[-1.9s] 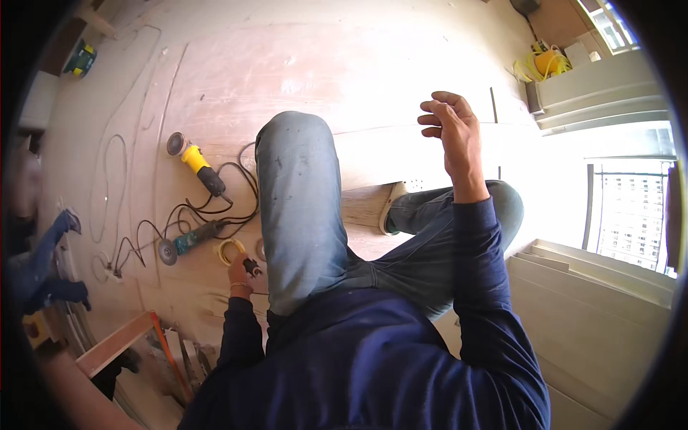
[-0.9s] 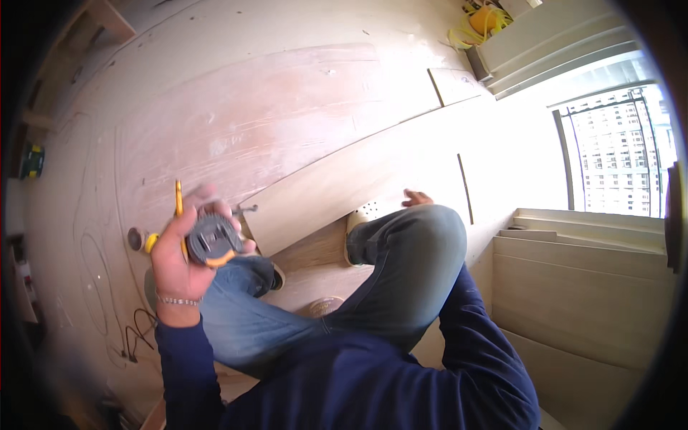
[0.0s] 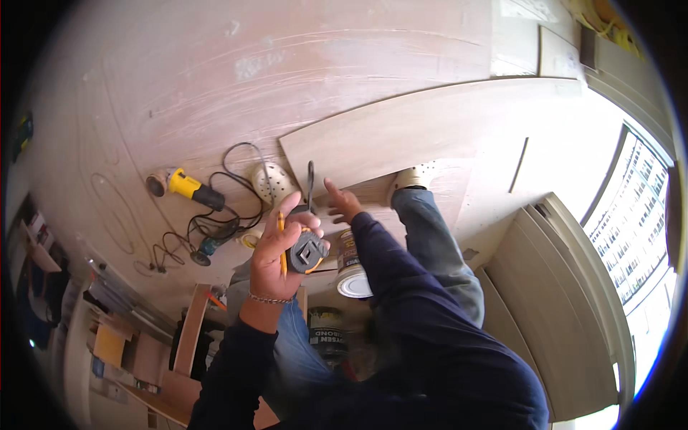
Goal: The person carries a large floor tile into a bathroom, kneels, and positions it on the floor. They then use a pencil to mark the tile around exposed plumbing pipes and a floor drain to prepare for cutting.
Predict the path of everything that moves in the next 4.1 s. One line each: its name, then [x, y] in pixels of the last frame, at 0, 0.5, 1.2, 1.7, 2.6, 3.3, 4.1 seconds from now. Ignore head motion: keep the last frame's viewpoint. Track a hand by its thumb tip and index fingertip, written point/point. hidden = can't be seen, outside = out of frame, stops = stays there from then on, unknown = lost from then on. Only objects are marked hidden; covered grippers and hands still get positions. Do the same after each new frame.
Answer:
long beige floor tile: [430, 127] [448, 132] [487, 164] [576, 209] hidden hidden hidden
tape measure and yellow pencil: [305, 253] [304, 262] [275, 274] [260, 406] hidden hidden [657, 145]
left hand: [290, 226]/[300, 199] [291, 236]/[296, 228] [292, 254]/[282, 234] [307, 422]/[306, 351] unknown
right hand: [331, 181]/[334, 193] [359, 179]/[339, 183] [389, 235]/[363, 230] [489, 296]/[446, 272] unknown

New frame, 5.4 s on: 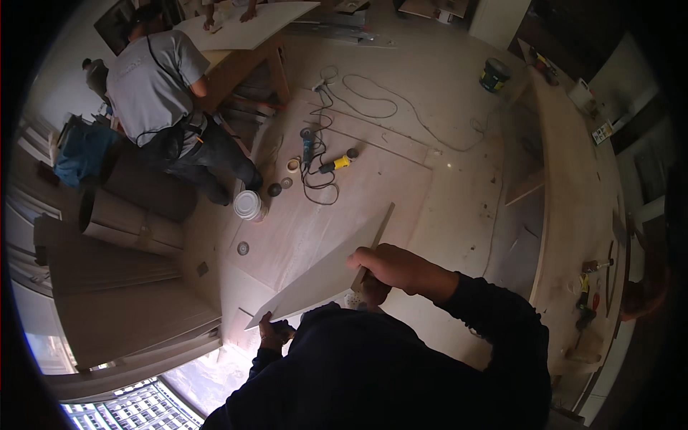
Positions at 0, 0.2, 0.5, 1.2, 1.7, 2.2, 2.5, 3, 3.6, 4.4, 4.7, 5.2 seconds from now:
long beige floor tile: [317, 285] [333, 233] [352, 189] [380, 65] [387, 21] outside outside outside outside outside outside outside
tape measure and yellow pencil: [283, 332] [284, 294] [296, 234] [342, 108] [372, 53] [385, 23] [386, 10] outside outside outside outside outside
left hand: [270, 313]/[280, 316] [274, 271]/[283, 277] [295, 214]/[299, 219] [334, 94]/[337, 99] [365, 46]/[368, 49] [378, 19]/[381, 20] [378, 7]/[382, 8] outside outside outside outside outside
right hand: [354, 257]/[363, 285] [388, 174]/[394, 209] [420, 126]/[401, 129] [407, 26]/[405, 33] outside/[408, 2] outside outside outside outside outside outside outside

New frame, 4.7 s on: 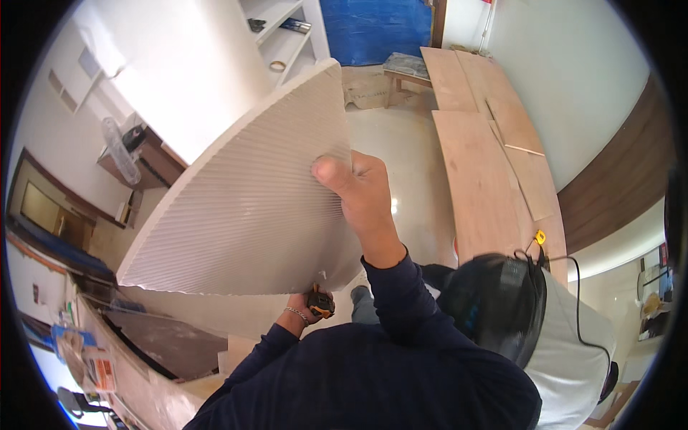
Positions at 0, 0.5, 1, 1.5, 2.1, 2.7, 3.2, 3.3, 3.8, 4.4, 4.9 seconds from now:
long beige floor tile: [274, 220] [310, 101] [382, 49] [386, 29] [356, 7] [327, 3] [304, 14] [296, 17] [262, 35] [236, 57] [223, 66]
tape measure and yellow pencil: [320, 304] [338, 188] [366, 106] [374, 69] [353, 42] [335, 33] [311, 40] [306, 42] [277, 55] [256, 70] [248, 76]
left hand: [310, 276]/[316, 283] [334, 165]/[337, 169] [362, 93]/[365, 94] [365, 60]/[370, 62] [346, 37]/[351, 37] [327, 29]/[330, 28] [302, 39]/[304, 39] [296, 41]/[299, 42] [267, 57]/[269, 58] [249, 73]/[249, 73] [243, 79]/[242, 80]
right hand: [316, 162]/[311, 167] [342, 38]/[343, 48] [402, 11]/[397, 18] outside/[388, 0] outside outside outside outside [251, 15]/[250, 17] [219, 45]/[219, 48] [200, 55]/[201, 59]

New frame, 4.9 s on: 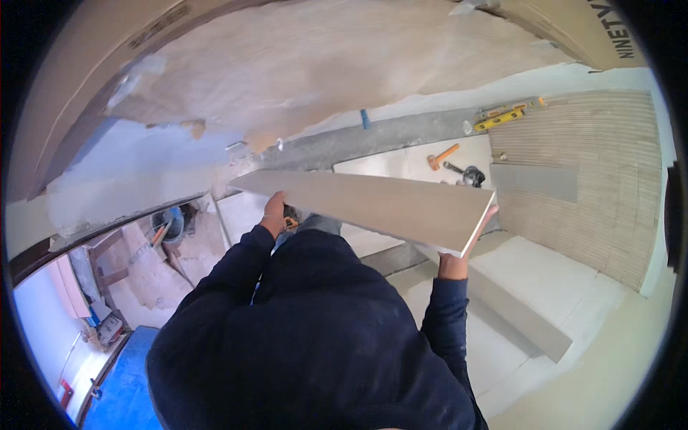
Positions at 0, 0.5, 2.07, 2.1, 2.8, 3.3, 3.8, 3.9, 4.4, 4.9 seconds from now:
long beige floor tile: [349, 200] [369, 181] [344, 160] [344, 159] [320, 148] [311, 150] [307, 157] [315, 143] [332, 151] [320, 151]
tape measure and yellow pencil: [290, 218] [343, 211] [331, 213] stops
left hand: [284, 193]/[291, 194] [333, 185]/[339, 197] [323, 181]/[327, 180] [324, 181]/[327, 180] [285, 175]/[290, 174] [274, 180]/[276, 178] [269, 189]/[273, 188] [275, 179]/[277, 182] stops
right hand: [481, 202]/[460, 186] [492, 182]/[487, 183] [454, 122]/[452, 125] [455, 121]/[452, 124] [427, 117]/[430, 115] [409, 117]/[408, 121] stops

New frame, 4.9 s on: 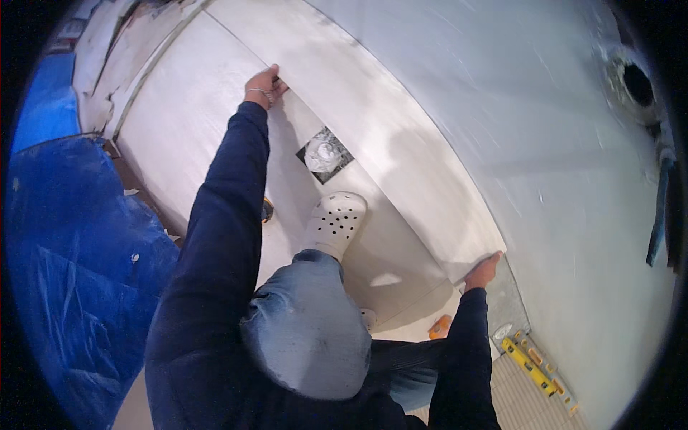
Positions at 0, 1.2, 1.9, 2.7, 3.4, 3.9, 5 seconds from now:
long beige floor tile: [372, 121] [382, 130] [385, 139] [377, 116] [363, 105] [364, 103] [376, 129]
left hand: [275, 65]/[278, 70] [310, 166]/[310, 159] [343, 208]/[344, 201] [341, 149]/[343, 146] [319, 118]/[322, 120] [317, 113]/[319, 116] [314, 111]/[311, 118]
right hand: [501, 252]/[485, 252] [491, 242]/[487, 243] [491, 239]/[472, 242] [493, 241]/[479, 243] [496, 242]/[477, 244] [489, 242]/[473, 241] [488, 239]/[469, 243]

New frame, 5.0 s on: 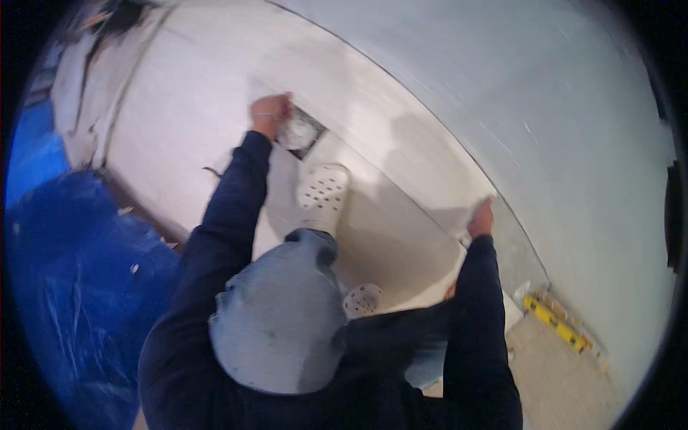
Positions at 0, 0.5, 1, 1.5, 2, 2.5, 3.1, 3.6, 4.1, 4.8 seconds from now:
left hand: [287, 93]/[286, 100] [281, 91]/[283, 93] [281, 91]/[282, 94] [271, 117]/[273, 111] [219, 251]/[233, 234] [110, 298]/[134, 218] [347, 216]/[318, 161] [313, 268]/[286, 204] [256, 287]/[228, 267] [292, 290]/[255, 271]
right hand: [490, 194]/[472, 202] [487, 192]/[473, 205] [488, 192]/[474, 209] [480, 194]/[475, 208] [469, 224]/[472, 227] [454, 240]/[460, 230] [449, 228]/[453, 225] [452, 230]/[458, 222] [452, 234]/[462, 224] [456, 229]/[457, 223]

